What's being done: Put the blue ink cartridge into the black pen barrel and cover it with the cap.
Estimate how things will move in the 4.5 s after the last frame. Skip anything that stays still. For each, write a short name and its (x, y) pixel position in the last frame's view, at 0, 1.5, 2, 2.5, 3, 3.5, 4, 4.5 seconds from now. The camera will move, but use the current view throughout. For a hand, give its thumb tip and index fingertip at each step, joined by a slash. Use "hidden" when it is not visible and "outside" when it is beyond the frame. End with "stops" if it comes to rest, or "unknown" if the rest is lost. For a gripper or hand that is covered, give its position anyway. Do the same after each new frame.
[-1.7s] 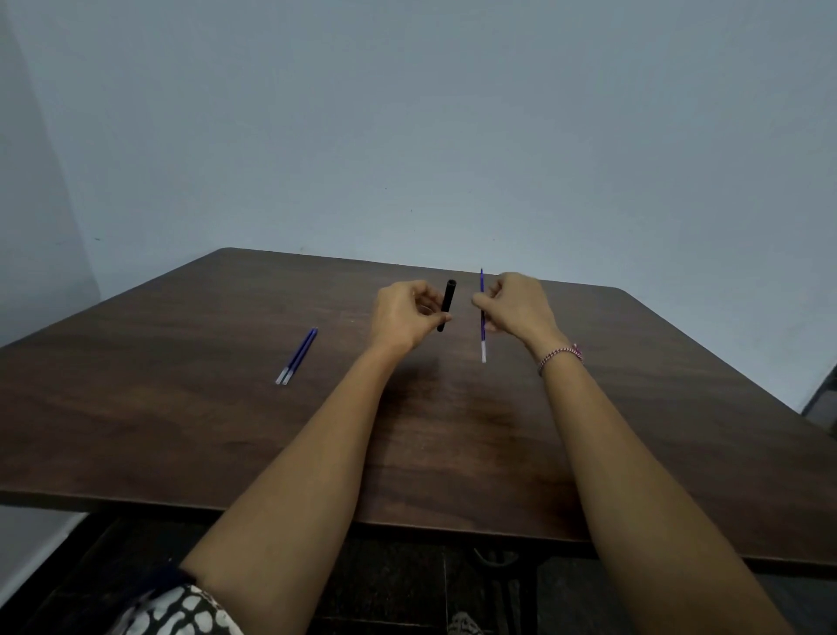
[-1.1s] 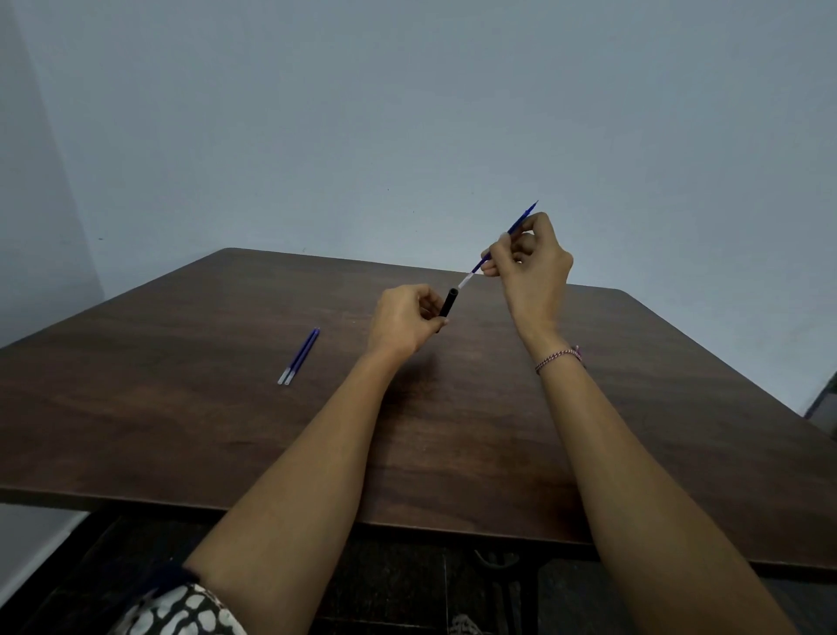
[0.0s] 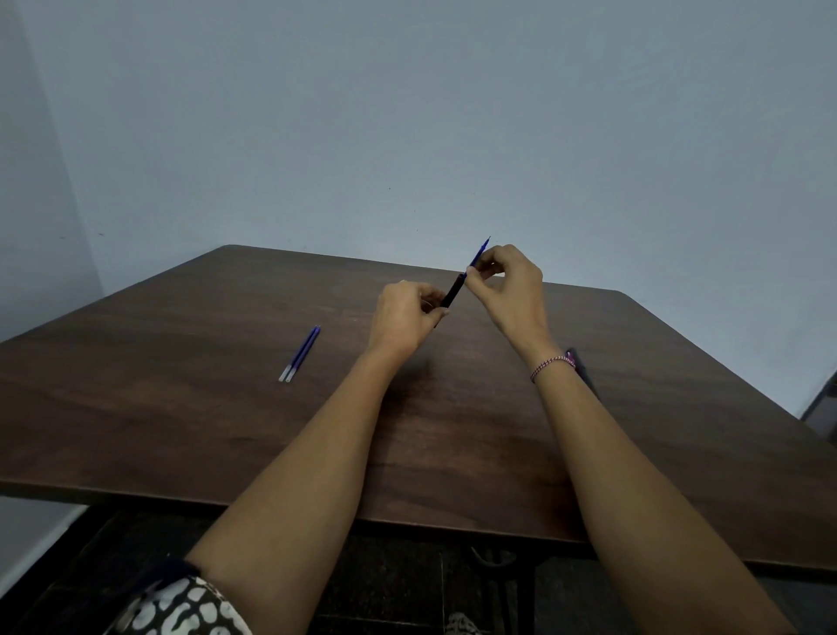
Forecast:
black pen barrel: (450, 295) (369, 265) (363, 266) (376, 267) (423, 288) (432, 292) stops
blue ink cartridge: (471, 266) (378, 232) (374, 234) (388, 235) (447, 263) (459, 270) stops
black pen grip section with blue tip: hidden (391, 333) (424, 310) (455, 289) (492, 249) (499, 245) (501, 244) (484, 249)
left hand: (446, 310)/(444, 296) (364, 279)/(363, 268) (357, 280)/(356, 269) (369, 281)/(370, 271) (414, 302)/(416, 288) (420, 304)/(423, 290) stops
right hand: (470, 272)/(474, 272) (395, 324)/(390, 307) (381, 309)/(378, 307) (449, 271)/(451, 265) (505, 240)/(508, 237) (512, 236)/(518, 235) (515, 236)/(521, 233) (494, 240)/(500, 237)

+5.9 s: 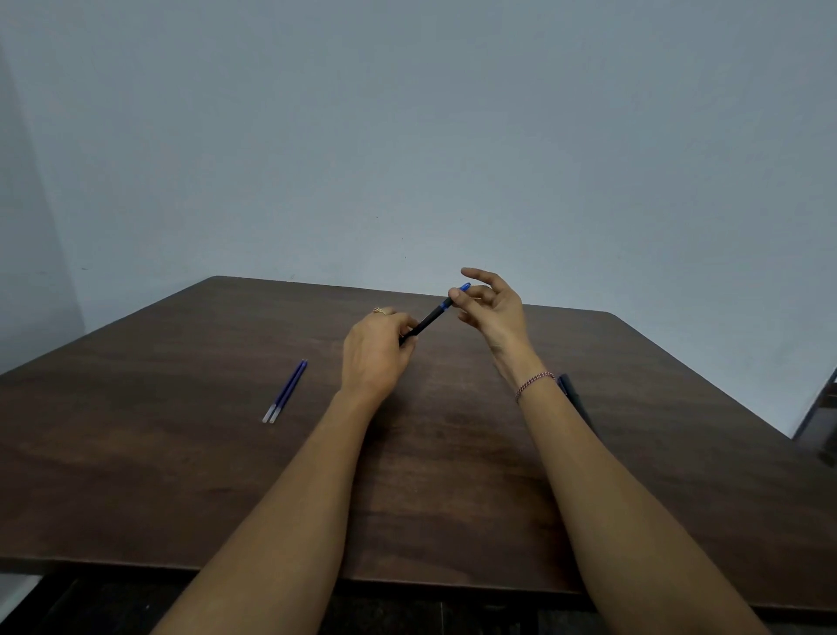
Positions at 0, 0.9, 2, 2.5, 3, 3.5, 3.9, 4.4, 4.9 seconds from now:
black pen barrel: (424, 325) (428, 326) (440, 327) stops
left hand: (413, 335)/(416, 319) (422, 340)/(422, 325) (437, 344)/(433, 329) stops
right hand: (449, 290)/(460, 271) (463, 293)/(462, 270) (467, 292)/(466, 273) (467, 286)/(464, 272) (467, 291)/(461, 274) (464, 295)/(464, 274) (462, 291)/(463, 274) stops

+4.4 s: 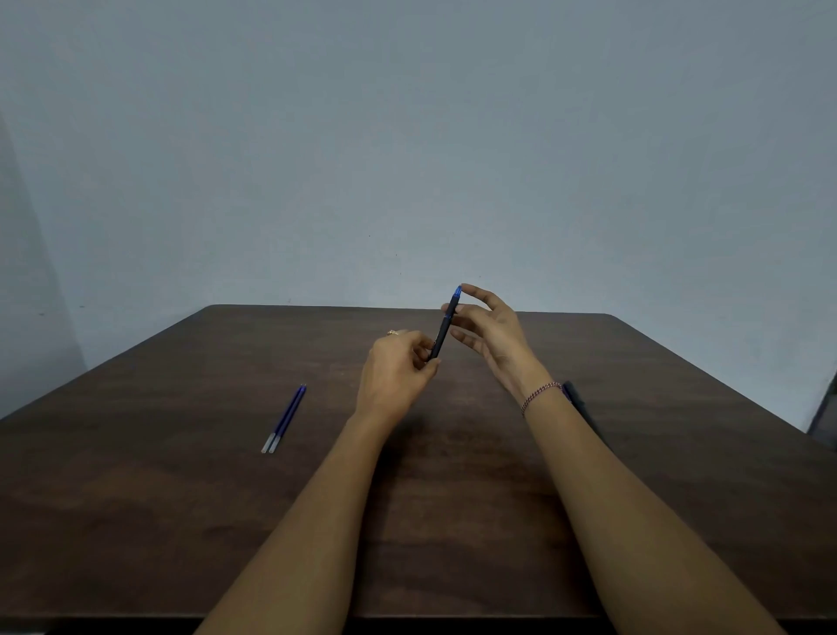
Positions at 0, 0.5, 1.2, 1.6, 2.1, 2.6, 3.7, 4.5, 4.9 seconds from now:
black pen barrel: (439, 339) (440, 340) (439, 341) (439, 345) (442, 346) (358, 319) (417, 347) (423, 352) (424, 347)
black pen grip section with blue tip: (454, 302) (456, 302) (455, 304) (456, 306) (458, 307) (353, 281) (437, 317) hidden hidden
black pen cap: hidden hidden hidden hidden hidden (398, 380) (459, 317) (463, 308) (451, 310)
left hand: (437, 358)/(432, 341) (440, 357)/(433, 339) (439, 358)/(432, 342) (438, 363)/(433, 347) (440, 367)/(435, 354) (363, 331)/(354, 327) (409, 363)/(407, 349) (415, 364)/(416, 348) (419, 359)/(419, 347)
right hand: (456, 306)/(458, 287) (451, 302)/(456, 287) (456, 301)/(461, 287) (457, 301)/(462, 286) (450, 301)/(469, 287) (426, 348)/(418, 343) (457, 320)/(463, 301) (464, 307)/(471, 295) (423, 329)/(458, 297)

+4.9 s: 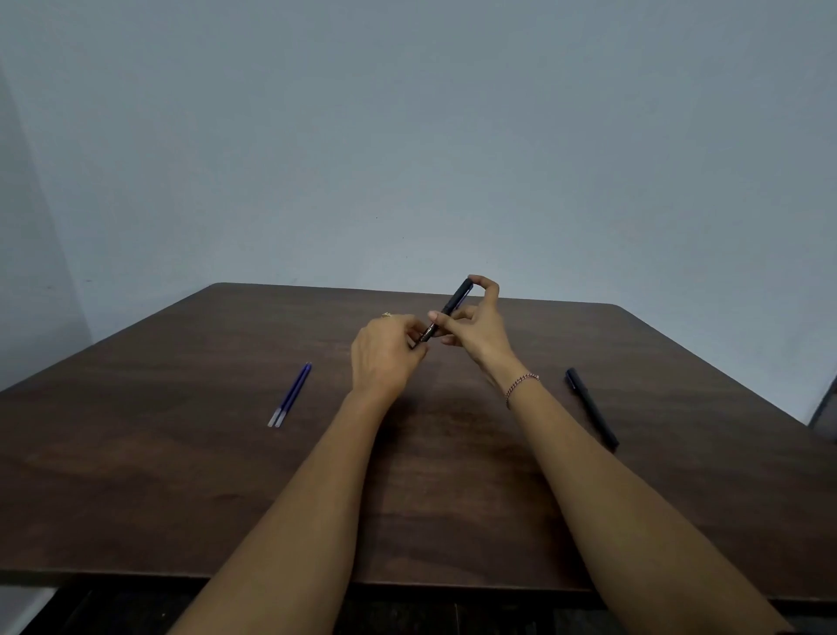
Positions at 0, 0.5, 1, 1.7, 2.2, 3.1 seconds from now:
black pen barrel: (432, 329) (451, 343) (459, 344) (496, 361) (592, 414) (592, 414)
black pen cap: (460, 292) (480, 294) (485, 304) (496, 315) (593, 383) (593, 383)
left hand: (425, 342)/(425, 330) (446, 377)/(456, 324) (449, 367)/(460, 344) (511, 395)/(497, 331) (597, 434)/(538, 325) (623, 448)/(548, 352)
right hand: (430, 313)/(465, 281) (464, 311)/(483, 282) (451, 330)/(487, 289) (494, 277)/(486, 303) (557, 302)/(553, 344) (554, 335)/(570, 374)

